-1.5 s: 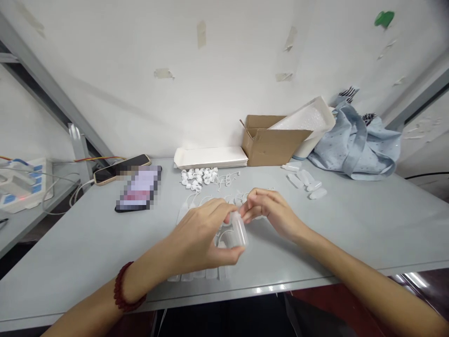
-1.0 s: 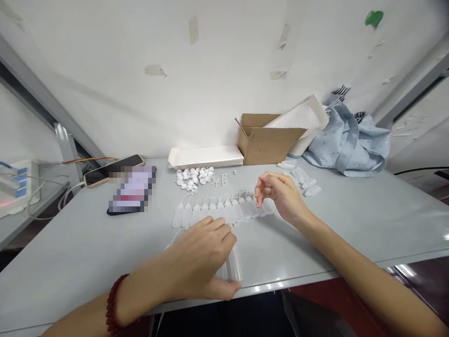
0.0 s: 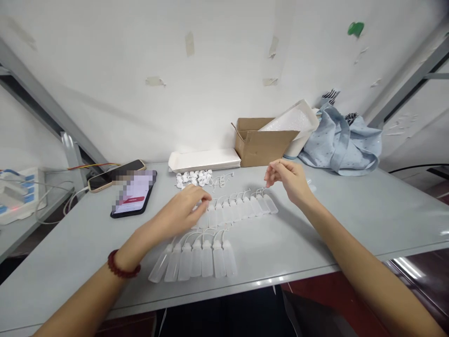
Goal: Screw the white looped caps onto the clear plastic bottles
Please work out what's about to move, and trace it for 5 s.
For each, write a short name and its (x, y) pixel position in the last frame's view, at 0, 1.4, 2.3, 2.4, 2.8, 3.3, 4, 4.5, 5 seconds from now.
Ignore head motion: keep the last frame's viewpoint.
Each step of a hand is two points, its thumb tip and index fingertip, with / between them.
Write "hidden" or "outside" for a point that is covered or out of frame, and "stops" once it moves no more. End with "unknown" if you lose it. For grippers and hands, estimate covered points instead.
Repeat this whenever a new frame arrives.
clear plastic bottle: hidden (281, 169) (233, 209) (233, 209) (233, 209) (233, 205) (235, 208) (236, 206) (239, 218)
white looped cap: hidden (207, 176) (223, 203) (224, 202) (226, 200) (227, 198) (231, 195) (231, 193) (235, 205)
left hand: (209, 201)/(211, 204) (207, 180)/(205, 178) (224, 200)/(225, 201) (225, 199)/(226, 201) (226, 197)/(227, 203) (227, 201)/(228, 206) (235, 220)/(234, 194) (234, 218)/(233, 196) (233, 225)/(236, 209)
right hand: (271, 164)/(270, 173) (276, 172)/(275, 166) (237, 210)/(227, 200) (237, 210)/(225, 202) (237, 210)/(226, 199) (236, 208)/(226, 199) (238, 203)/(225, 194) (238, 201)/(226, 193) (236, 201)/(228, 206)

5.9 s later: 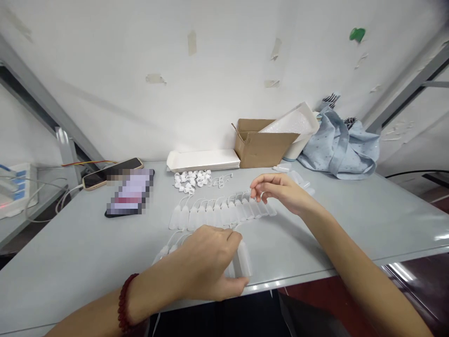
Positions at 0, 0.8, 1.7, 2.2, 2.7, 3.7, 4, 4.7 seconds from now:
clear plastic bottle: hidden hidden hidden hidden (302, 192) (231, 167) (226, 177) (223, 182)
left hand: (241, 277)/(233, 258) (233, 275)/(224, 261) (219, 197)/(219, 199) (212, 189)/(224, 190) (207, 194)/(223, 192) (213, 176)/(212, 173) (209, 173)/(210, 172) (215, 177)/(222, 177)
right hand: (256, 187)/(252, 191) (259, 182)/(256, 184) (298, 173)/(294, 170) (302, 173)/(302, 176) (303, 193)/(301, 192) (226, 171)/(228, 165) (223, 184)/(224, 178) (221, 190)/(220, 179)

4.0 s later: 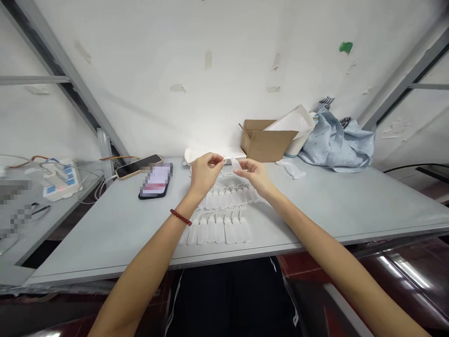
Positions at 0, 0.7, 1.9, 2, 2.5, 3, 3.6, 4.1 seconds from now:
clear plastic bottle: (236, 166) (234, 169) (233, 169) (233, 169) (233, 167) (234, 166) (245, 195) (252, 228)
white looped cap: (224, 161) (229, 164) (228, 165) (229, 164) (230, 162) (233, 159) (242, 184) hidden
left hand: (223, 162)/(224, 162) (229, 164)/(234, 164) (234, 163)/(233, 166) (235, 164)/(233, 165) (231, 165)/(231, 167) (237, 177)/(236, 159) (251, 207)/(248, 188) (261, 241)/(252, 220)
right hand: (234, 171)/(234, 167) (233, 175)/(232, 168) (231, 175)/(231, 164) (230, 175)/(232, 163) (231, 175)/(234, 165) (234, 170)/(237, 163) (262, 146)/(257, 161) (266, 149)/(265, 160)

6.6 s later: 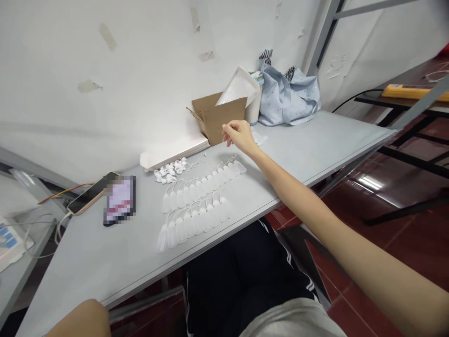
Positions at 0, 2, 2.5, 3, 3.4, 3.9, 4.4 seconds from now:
right hand: (224, 125)/(225, 135) (233, 122)/(234, 130) (226, 170)/(229, 173) (230, 224)/(235, 211) (230, 219)/(236, 207) (234, 177)/(243, 171) (258, 130)/(258, 131)

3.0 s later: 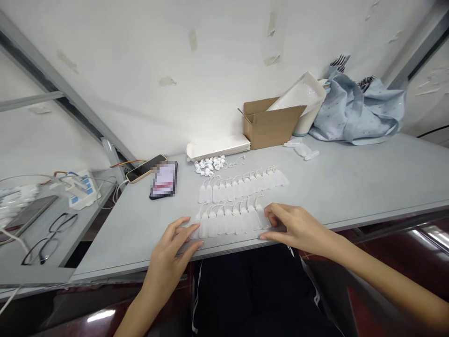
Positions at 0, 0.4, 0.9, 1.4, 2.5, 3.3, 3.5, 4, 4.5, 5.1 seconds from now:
clear plastic bottle: hidden hidden hidden hidden (309, 154) (234, 150) (227, 166) stops
white looped cap: hidden hidden hidden hidden hidden (217, 161) (219, 161) (222, 161) (224, 161) (227, 161)
left hand: (199, 239)/(200, 227) (203, 238)/(205, 229) (200, 218)/(195, 202) (214, 165)/(218, 167) (214, 177)/(222, 178) (217, 164)/(217, 162) (216, 163)/(216, 161) (222, 164)/(223, 164) (223, 167)/(231, 163) (222, 168)/(232, 165)
right hand: (262, 235)/(270, 223) (262, 230)/(272, 220) (278, 186)/(288, 183) (309, 143)/(309, 143) (312, 157)/(306, 156) (235, 158)/(234, 148) (230, 170)/(222, 165) (231, 171)/(223, 160) (231, 170)/(225, 159) (227, 171)/(232, 162)

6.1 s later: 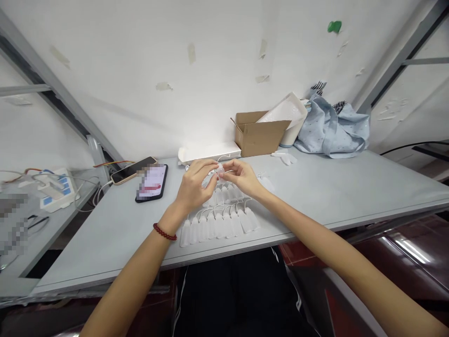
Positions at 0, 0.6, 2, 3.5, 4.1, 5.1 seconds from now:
clear plastic bottle: (220, 172) (229, 179) (259, 218) stops
white looped cap: (219, 166) (228, 168) (254, 206) stops
clear plastic bottle: hidden hidden hidden (275, 157) (233, 168) (232, 168)
white looped cap: hidden hidden hidden (211, 159) (223, 165) (225, 164)
left hand: (216, 174)/(222, 169) (232, 187)/(231, 172) (255, 208)/(249, 202) (212, 161)/(212, 160) (227, 165)/(223, 160) (225, 162)/(224, 160)
right hand: (218, 175)/(223, 170) (232, 157)/(233, 168) (276, 137)/(274, 146) (276, 160)/(274, 156) (234, 171)/(232, 166) (228, 174)/(223, 167)

